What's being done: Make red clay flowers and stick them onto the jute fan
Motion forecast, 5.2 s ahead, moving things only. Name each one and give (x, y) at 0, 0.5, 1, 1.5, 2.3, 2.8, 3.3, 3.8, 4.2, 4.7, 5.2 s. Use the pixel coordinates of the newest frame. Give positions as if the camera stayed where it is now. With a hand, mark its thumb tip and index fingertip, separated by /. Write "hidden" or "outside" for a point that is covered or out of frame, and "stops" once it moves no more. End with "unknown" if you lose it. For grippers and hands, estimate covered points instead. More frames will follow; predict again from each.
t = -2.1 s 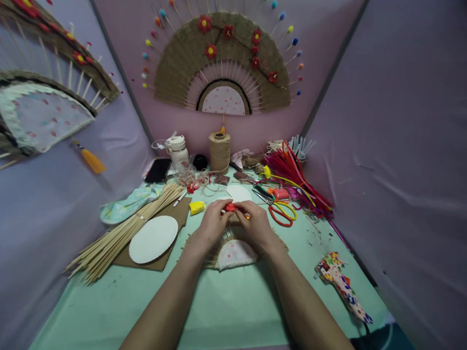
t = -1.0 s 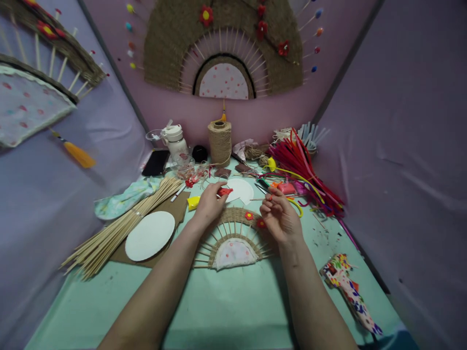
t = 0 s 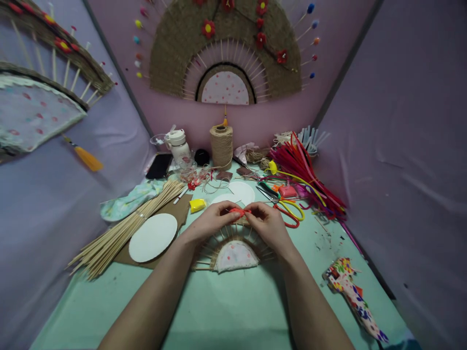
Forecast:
red clay lump: (236, 211) (226, 198) (222, 199) stops
small red clay ball: (259, 200) (256, 204) (245, 212) (233, 217) (229, 212) (228, 212) (232, 215) (224, 212) (219, 210) (217, 209) (214, 209)
left hand: (243, 215)/(244, 214) (226, 201)/(228, 197) (244, 206)/(250, 213) (235, 211)/(238, 217) (230, 213)/(227, 208) (230, 215)/(226, 203) (232, 214)/(227, 209) (232, 216)/(230, 213) (222, 210)/(221, 210) (221, 210)/(218, 209) (216, 213)/(215, 206)
right hand: (247, 213)/(243, 212) (255, 202)/(256, 202) (246, 211)/(247, 211) (235, 220)/(234, 211) (234, 218)/(232, 209) (239, 213)/(236, 210) (236, 217)/(229, 216) (243, 204)/(242, 206) (224, 195)/(225, 196) (223, 204)/(225, 200) (227, 196)/(224, 191)

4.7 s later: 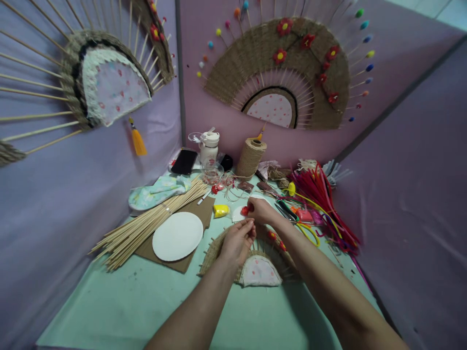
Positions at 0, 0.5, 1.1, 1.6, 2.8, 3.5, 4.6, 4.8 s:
small red clay ball: (251, 220) (248, 219) (259, 223) hidden hidden (255, 239) hidden hidden
left hand: (255, 221)/(252, 220) (250, 223)/(249, 216) (257, 229)/(257, 218) (230, 208)/(251, 203) (228, 210)/(250, 205) (230, 212)/(255, 207) (236, 212)/(260, 210) (236, 213)/(259, 210)
right hand: (245, 214)/(247, 210) (259, 208)/(256, 202) (267, 227)/(263, 225) (242, 255)/(252, 220) (244, 288)/(252, 233) (242, 295)/(253, 235) (242, 305)/(248, 244) (241, 296)/(252, 240)

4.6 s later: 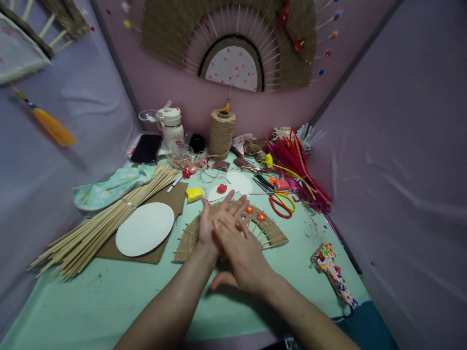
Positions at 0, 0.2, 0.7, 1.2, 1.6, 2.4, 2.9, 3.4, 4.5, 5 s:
small red clay ball: hidden hidden hidden hidden hidden (217, 225) (248, 194) (234, 201) hidden (250, 190)
left hand: (203, 194)/(231, 188) (204, 195)/(230, 188) (199, 195)/(226, 187) (200, 195)/(231, 189) (205, 196)/(233, 191) (205, 195)/(232, 190) (199, 195)/(211, 194) (210, 197)/(210, 197) (213, 199)/(209, 197) (222, 202)/(218, 200)
right hand: (213, 283)/(217, 225) (212, 275)/(221, 220) (204, 279)/(214, 218) (222, 260)/(232, 204) (212, 255)/(224, 207) (231, 227)/(228, 209) (250, 197)/(255, 183) (240, 202)/(236, 190) (228, 204)/(224, 191) (251, 191)/(253, 181)

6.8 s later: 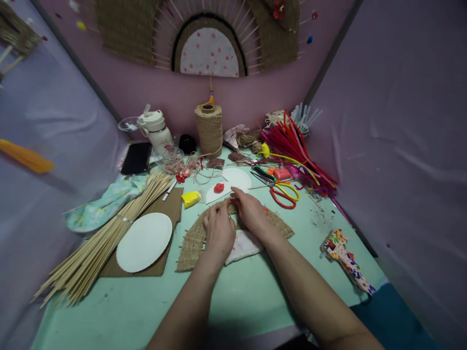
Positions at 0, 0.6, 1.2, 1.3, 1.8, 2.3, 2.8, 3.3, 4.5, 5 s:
red clay lump: (219, 188) (219, 188) (219, 188) (219, 188) (219, 188) (220, 188) (220, 182) (225, 196) (221, 189) (215, 192)
small red clay ball: hidden hidden hidden hidden hidden hidden hidden hidden (250, 184) (213, 214)
left hand: (227, 217)/(229, 200) (227, 217)/(232, 197) (226, 215)/(230, 196) (225, 214)/(229, 195) (214, 203)/(214, 189) (219, 189)/(216, 179) (219, 187)/(218, 176) (226, 201)/(227, 192) (228, 188)/(225, 179) (186, 193)/(216, 182)
right hand: (237, 200)/(230, 188) (240, 197)/(234, 185) (240, 197)/(235, 186) (240, 197)/(235, 185) (249, 188)/(246, 178) (242, 195)/(234, 179) (237, 190)/(231, 179) (232, 197)/(229, 196) (253, 183)/(250, 184) (216, 222)/(206, 210)

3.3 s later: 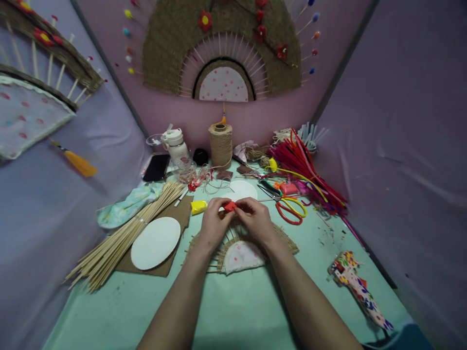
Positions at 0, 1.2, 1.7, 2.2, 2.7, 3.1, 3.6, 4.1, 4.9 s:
small red clay ball: hidden (254, 196) (218, 222) (216, 222) (214, 221) hidden hidden hidden hidden
left hand: (231, 211)/(232, 202) (234, 199)/(232, 190) (196, 201)/(223, 192) (191, 202)/(219, 192) (191, 203)/(215, 193) (199, 202)/(222, 193) (201, 203)/(226, 193) (186, 203)/(213, 191) (190, 202)/(215, 191)
right hand: (236, 208)/(234, 206) (256, 196)/(254, 196) (220, 229)/(212, 218) (206, 255)/(207, 216) (208, 254)/(210, 216) (216, 248)/(218, 207) (212, 246)/(216, 210) (205, 264)/(205, 220) (205, 267)/(207, 217)

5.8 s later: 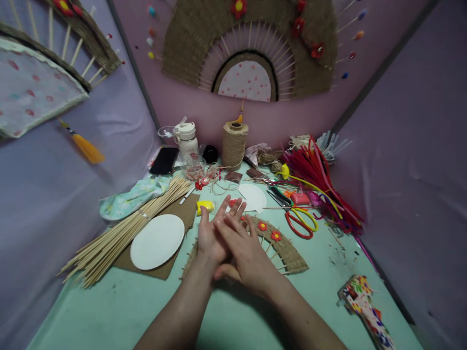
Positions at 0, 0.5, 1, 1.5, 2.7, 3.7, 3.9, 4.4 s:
small red clay ball: hidden (222, 232) (227, 230) (246, 217) (243, 217) (243, 218) (242, 218) hidden
left hand: (203, 202)/(226, 194) (217, 206)/(236, 202) (214, 204)/(239, 204) (247, 217)/(244, 213) (247, 219)/(247, 201) (248, 221)/(245, 202) (246, 221)/(243, 200) (241, 222)/(233, 195)
right hand: (212, 270)/(216, 221) (224, 243)/(227, 209) (231, 233)/(225, 226) (250, 220)/(251, 204) (267, 214)/(262, 204) (267, 215)/(260, 205) (261, 220)/(252, 208) (250, 228)/(237, 215)

